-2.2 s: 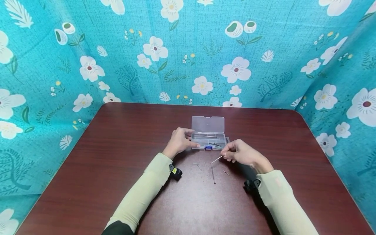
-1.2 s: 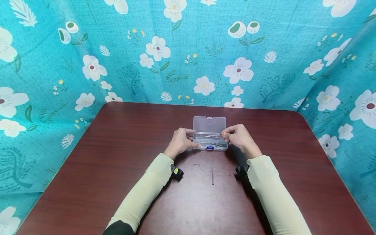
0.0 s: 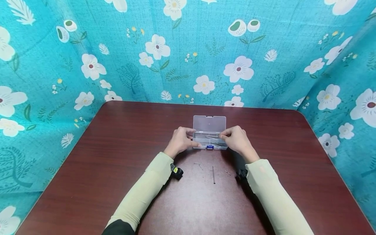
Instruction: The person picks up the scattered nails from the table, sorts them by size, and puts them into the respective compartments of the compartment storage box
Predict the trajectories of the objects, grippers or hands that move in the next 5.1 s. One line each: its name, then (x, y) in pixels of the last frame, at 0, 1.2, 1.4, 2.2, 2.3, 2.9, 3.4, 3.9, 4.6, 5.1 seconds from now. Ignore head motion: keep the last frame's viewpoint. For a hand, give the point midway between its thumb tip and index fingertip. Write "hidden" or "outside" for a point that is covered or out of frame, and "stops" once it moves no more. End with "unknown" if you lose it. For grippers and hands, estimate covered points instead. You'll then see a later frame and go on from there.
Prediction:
long silver nail: (213, 175) (211, 173) (212, 173) (216, 149) (216, 145) (215, 137) (213, 136) stops
right hand: (224, 137) (223, 180) (224, 178) (225, 150) (225, 147) (224, 137) (222, 136) (220, 135) (225, 140) (227, 153)

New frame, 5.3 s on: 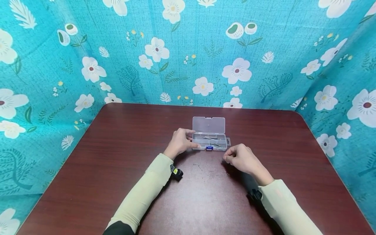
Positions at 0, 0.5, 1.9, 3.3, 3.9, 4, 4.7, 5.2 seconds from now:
short thin nail: (227, 174) (227, 173) (223, 167) (207, 142) (204, 142) (204, 143) hidden hidden
right hand: (228, 159) (230, 171) (228, 164) (212, 144) (209, 142) (208, 142) (209, 146) (206, 158)

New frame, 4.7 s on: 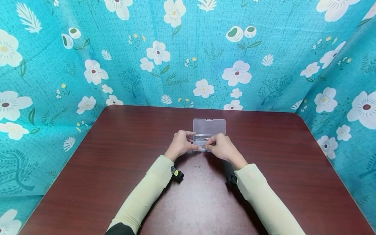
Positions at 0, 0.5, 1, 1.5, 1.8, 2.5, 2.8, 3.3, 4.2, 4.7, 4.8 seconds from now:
short thin nail: (197, 166) (197, 166) (197, 167) (197, 167) (198, 166) (203, 149) (203, 144) (201, 144) hidden hidden hidden
right hand: (209, 148) (206, 160) (201, 167) (203, 169) (206, 166) (209, 149) (209, 144) (205, 144) (204, 171) (208, 165) (209, 164)

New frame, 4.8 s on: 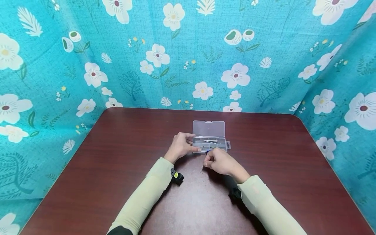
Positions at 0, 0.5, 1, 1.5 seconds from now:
short thin nail: (203, 168) (203, 154) (204, 146) (204, 146)
right hand: (208, 166) (209, 154) (210, 147) (209, 146)

